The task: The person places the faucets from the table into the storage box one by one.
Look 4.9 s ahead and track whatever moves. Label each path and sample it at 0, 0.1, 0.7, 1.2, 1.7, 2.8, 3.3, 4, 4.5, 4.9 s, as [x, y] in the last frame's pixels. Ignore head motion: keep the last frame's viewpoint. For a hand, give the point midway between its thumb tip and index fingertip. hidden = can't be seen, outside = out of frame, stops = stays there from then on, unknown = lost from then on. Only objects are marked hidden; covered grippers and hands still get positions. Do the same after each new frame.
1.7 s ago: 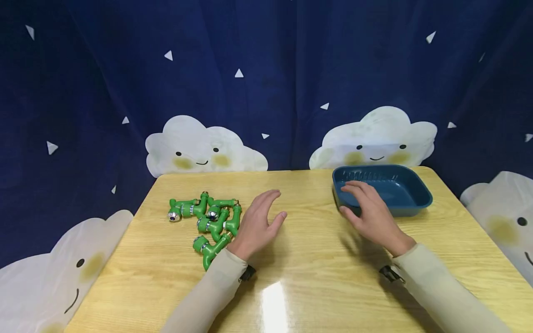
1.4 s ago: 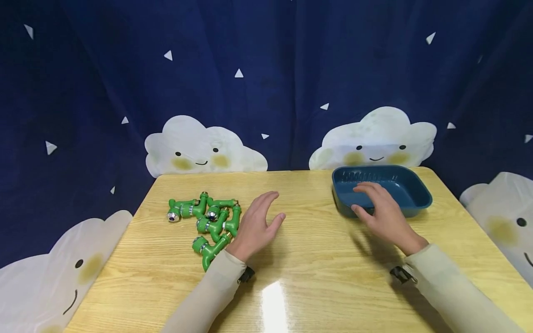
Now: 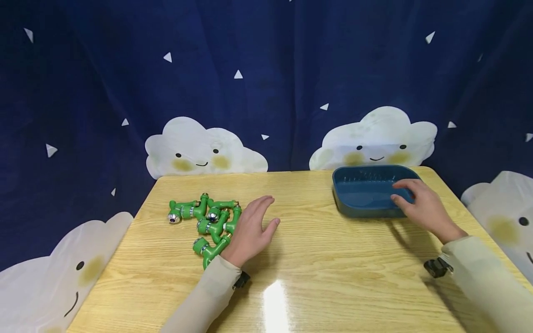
blue plastic storage box: [381, 191] [381, 191] [381, 191] [381, 191] [381, 191] [382, 191] [381, 191] [374, 193] [370, 193] [363, 195]
left hand: [278, 207] [277, 207] [272, 207] [271, 208] [272, 209] [272, 211] [271, 213] [267, 215] stops
right hand: [394, 192] [395, 191] [408, 184] [414, 180] [422, 177] [429, 189] [428, 189] unknown

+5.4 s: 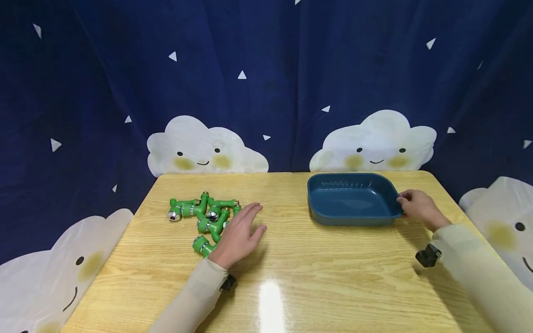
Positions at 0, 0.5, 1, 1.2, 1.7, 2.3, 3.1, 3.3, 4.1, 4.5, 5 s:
blue plastic storage box: [356, 198] [347, 201] [340, 202] [336, 202] [328, 202] [317, 203] [308, 204] stops
right hand: [400, 198] [392, 202] [383, 202] [379, 203] [370, 203] [359, 205] [351, 202] [352, 197] [347, 196] stops

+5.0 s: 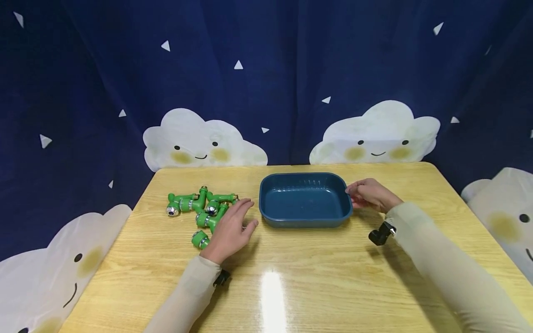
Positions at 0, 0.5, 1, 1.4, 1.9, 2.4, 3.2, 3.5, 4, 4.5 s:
left hand: [257, 210] [255, 212] [242, 210] [227, 209] [215, 209] [223, 212] [243, 213] [245, 213] [248, 215] [248, 216]

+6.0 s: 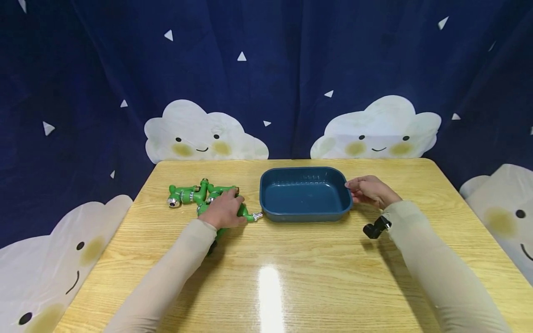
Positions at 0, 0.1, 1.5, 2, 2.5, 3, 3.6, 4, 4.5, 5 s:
green faucet with chrome nozzle: [244, 213] [244, 214] [245, 214] [246, 214] [246, 213] [245, 206] [245, 199] [252, 192] [272, 185] [285, 183]
left hand: [249, 211] [251, 213] [251, 218] [249, 217] [249, 215] [250, 209] [251, 202] [258, 195] [277, 188] [290, 186]

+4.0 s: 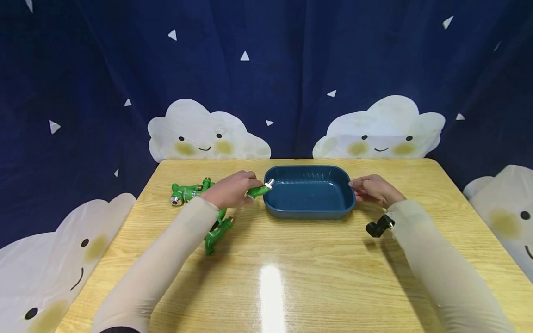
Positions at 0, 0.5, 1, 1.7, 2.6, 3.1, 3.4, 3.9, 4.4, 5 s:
green faucet with chrome nozzle: [254, 191] [274, 184] [287, 182] [300, 184] [311, 182] [322, 186] [325, 188] [326, 192] [330, 196] [329, 197]
left hand: [260, 195] [279, 187] [292, 186] [303, 189] [310, 188] [320, 189] [324, 189] [325, 191] [329, 196] [325, 197]

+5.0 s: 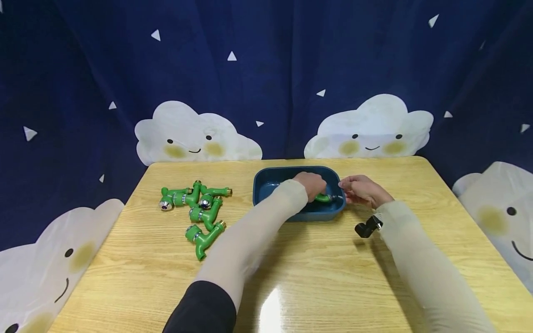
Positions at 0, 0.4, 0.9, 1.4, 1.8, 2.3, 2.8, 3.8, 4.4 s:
left hand: [317, 197] [316, 198] [318, 200] [318, 201] [323, 198] [319, 184] [301, 178] [242, 187] [216, 196]

